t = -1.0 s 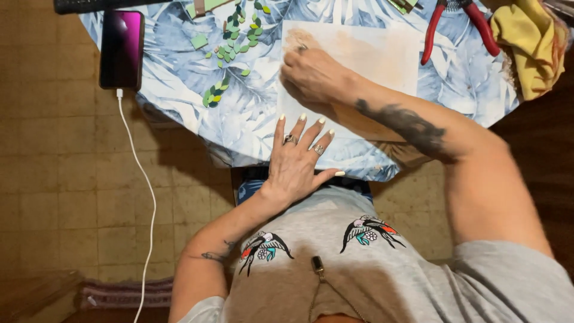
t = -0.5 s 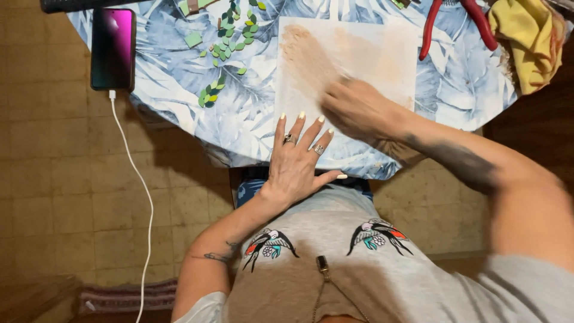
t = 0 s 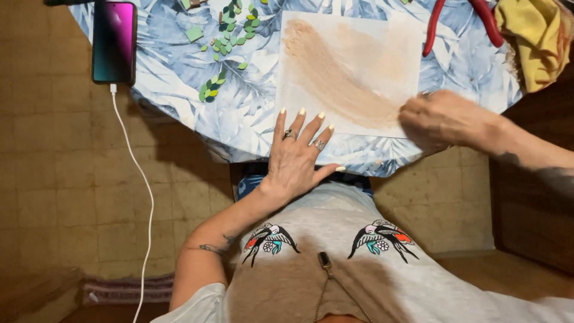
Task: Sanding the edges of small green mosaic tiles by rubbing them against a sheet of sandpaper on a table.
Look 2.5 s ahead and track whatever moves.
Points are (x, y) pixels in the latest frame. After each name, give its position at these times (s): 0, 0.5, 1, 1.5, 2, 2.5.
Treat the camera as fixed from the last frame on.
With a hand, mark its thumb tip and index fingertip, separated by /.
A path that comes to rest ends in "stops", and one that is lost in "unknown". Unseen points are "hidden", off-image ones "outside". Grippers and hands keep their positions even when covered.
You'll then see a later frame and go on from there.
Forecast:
left hand: (340, 166)/(330, 129) (336, 124)/(342, 95) (331, 127)/(340, 107) (331, 127)/(337, 112) (332, 127)/(337, 111) (339, 130)/(338, 109)
right hand: (416, 127)/(408, 126) (341, 106)/(335, 120) (328, 121)/(334, 129) (334, 111)/(335, 134) (356, 105)/(331, 130) (362, 104)/(338, 128)

